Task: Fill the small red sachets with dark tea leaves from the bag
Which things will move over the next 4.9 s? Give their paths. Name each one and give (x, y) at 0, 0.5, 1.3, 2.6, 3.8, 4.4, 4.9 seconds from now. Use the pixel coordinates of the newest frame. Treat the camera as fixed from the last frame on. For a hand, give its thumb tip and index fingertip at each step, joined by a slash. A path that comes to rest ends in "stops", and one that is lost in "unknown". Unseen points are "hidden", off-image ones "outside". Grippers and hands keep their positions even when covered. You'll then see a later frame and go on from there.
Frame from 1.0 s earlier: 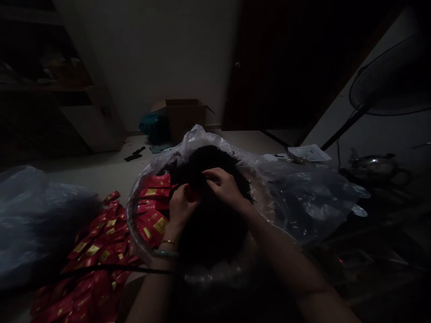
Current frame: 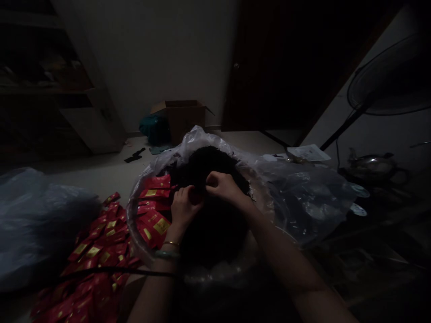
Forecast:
small red sachet with gold label: (194, 195) (192, 193) (196, 200) (203, 206) (205, 201) (204, 195) (202, 197)
left hand: (200, 199)/(194, 188) (201, 198)/(190, 185) (207, 204)/(206, 198) (202, 207)/(202, 197) (215, 211)/(212, 203) (206, 202)/(201, 187) (202, 203)/(202, 190)
right hand: (204, 188)/(205, 185) (199, 194)/(193, 184) (200, 195)/(197, 190) (208, 211)/(210, 210) (211, 197)/(210, 192) (206, 191)/(205, 197) (205, 192)/(203, 206)

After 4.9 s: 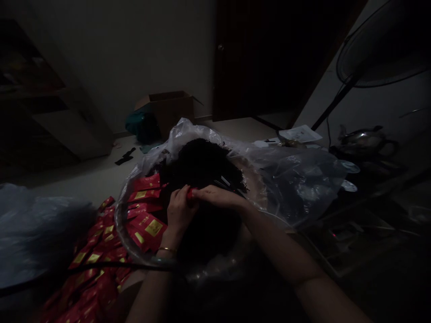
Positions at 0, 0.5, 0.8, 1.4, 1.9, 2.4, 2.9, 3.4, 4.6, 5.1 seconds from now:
small red sachet with gold label: (191, 195) (190, 193) (189, 193) (187, 195) (188, 196) (192, 202) (196, 202) stops
left hand: (193, 200)/(191, 187) (192, 199)/(187, 185) (192, 198)/(187, 187) (192, 197)/(186, 186) (196, 199)/(187, 191) (204, 205)/(203, 200) (193, 192)/(195, 201) (192, 193)/(196, 196) (190, 191)/(191, 192) (193, 194)/(194, 194)
right hand: (191, 190)/(191, 204) (216, 212)/(206, 200) (214, 200)/(208, 197) (203, 184)/(198, 178) (197, 199)/(194, 197) (197, 200)/(202, 196) (197, 195)/(204, 195) (197, 199)/(201, 197) (192, 199)/(196, 195) (195, 193)/(198, 191)

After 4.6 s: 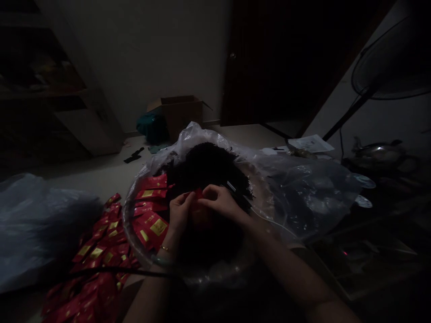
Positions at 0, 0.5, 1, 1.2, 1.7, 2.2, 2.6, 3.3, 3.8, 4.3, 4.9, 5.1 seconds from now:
small red sachet with gold label: (199, 206) (201, 208) (197, 207) (196, 205) (195, 206) (201, 214) (200, 215) (200, 224) (202, 213) (202, 216) stops
black corded handheld heat sealer: (240, 196) (240, 196) (240, 196) (237, 190) (238, 183) (217, 202) (215, 201) (216, 203) (219, 194) (217, 197) stops
left hand: (197, 193)/(197, 194) (200, 196)/(201, 196) (209, 205)/(206, 201) (207, 203)/(205, 198) (207, 204)/(205, 198) (214, 213)/(211, 206) (214, 212)/(210, 206) (203, 196)/(205, 197) (213, 216)/(211, 211) (215, 217)/(211, 212) (214, 215)/(212, 210) (207, 201)/(206, 199)
right hand: (198, 201)/(203, 198) (202, 196)/(205, 194) (204, 192)/(203, 194) (225, 189)/(225, 183) (230, 186)/(230, 183) (213, 204)/(209, 202) (213, 202)/(208, 202) (211, 205)/(206, 201) (212, 196)/(210, 190) (211, 199)/(207, 195) (211, 199)/(207, 197) (210, 199)/(206, 199)

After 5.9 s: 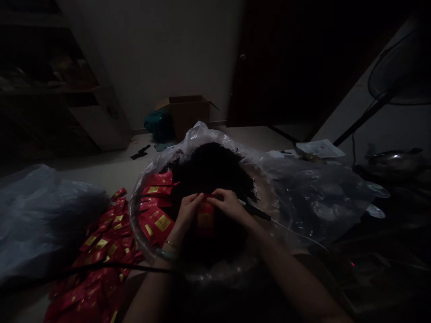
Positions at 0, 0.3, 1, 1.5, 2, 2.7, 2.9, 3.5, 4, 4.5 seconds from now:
small red sachet with gold label: (206, 216) (217, 215) (169, 194) hidden hidden hidden hidden hidden hidden hidden
small red sachet with gold label: hidden hidden (156, 228) (173, 205) (188, 185) (205, 206) (204, 210) (199, 212) (202, 194) (204, 195)
left hand: (206, 194)/(207, 199) (201, 190)/(209, 196) (205, 201)/(205, 199) (203, 208)/(204, 204) (196, 192)/(198, 190) (206, 195)/(207, 202) (205, 195)/(208, 200) (199, 196)/(203, 202) (203, 205)/(198, 185) (204, 204)/(202, 189)
right hand: (209, 198)/(209, 199) (219, 196)/(221, 200) (167, 195)/(167, 192) unknown

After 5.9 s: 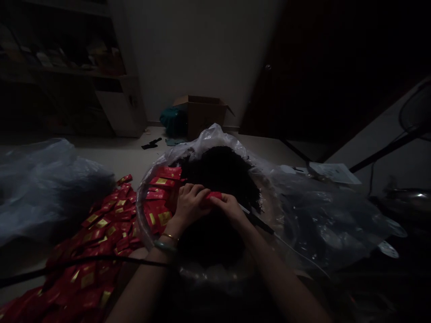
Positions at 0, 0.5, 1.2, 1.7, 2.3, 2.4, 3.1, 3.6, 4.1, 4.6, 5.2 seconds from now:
small red sachet with gold label: (211, 197) (211, 198) (210, 197) (211, 198) (210, 197) (209, 198) (205, 194) (198, 189) stops
left hand: (209, 204)/(209, 192) (209, 204)/(209, 191) (209, 202)/(209, 193) (208, 203)/(209, 192) (207, 205)/(208, 190) (207, 206)/(208, 190) (204, 200)/(204, 190) (201, 193)/(196, 183) stops
right hand: (209, 197)/(207, 199) (212, 193)/(208, 196) (212, 194)/(208, 196) (216, 190)/(206, 200) (218, 187)/(205, 197) (216, 189)/(205, 196) (227, 181)/(213, 187) (205, 234)/(206, 195) (212, 212)/(204, 209) (198, 215)/(194, 197) (219, 183)/(214, 177)

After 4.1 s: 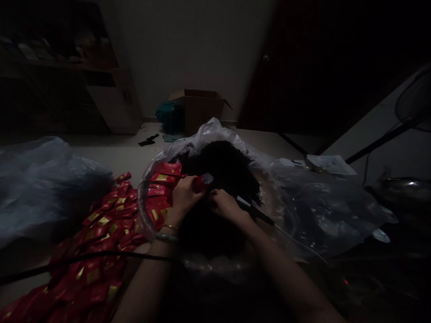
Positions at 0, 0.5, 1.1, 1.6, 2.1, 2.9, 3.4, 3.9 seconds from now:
right hand: (214, 207)/(206, 204) (200, 210)/(196, 193) (221, 177)/(215, 172) (211, 171)/(208, 158) (210, 206)/(204, 197) (200, 199)/(201, 184) (218, 177)/(213, 175) (210, 172)/(207, 163)

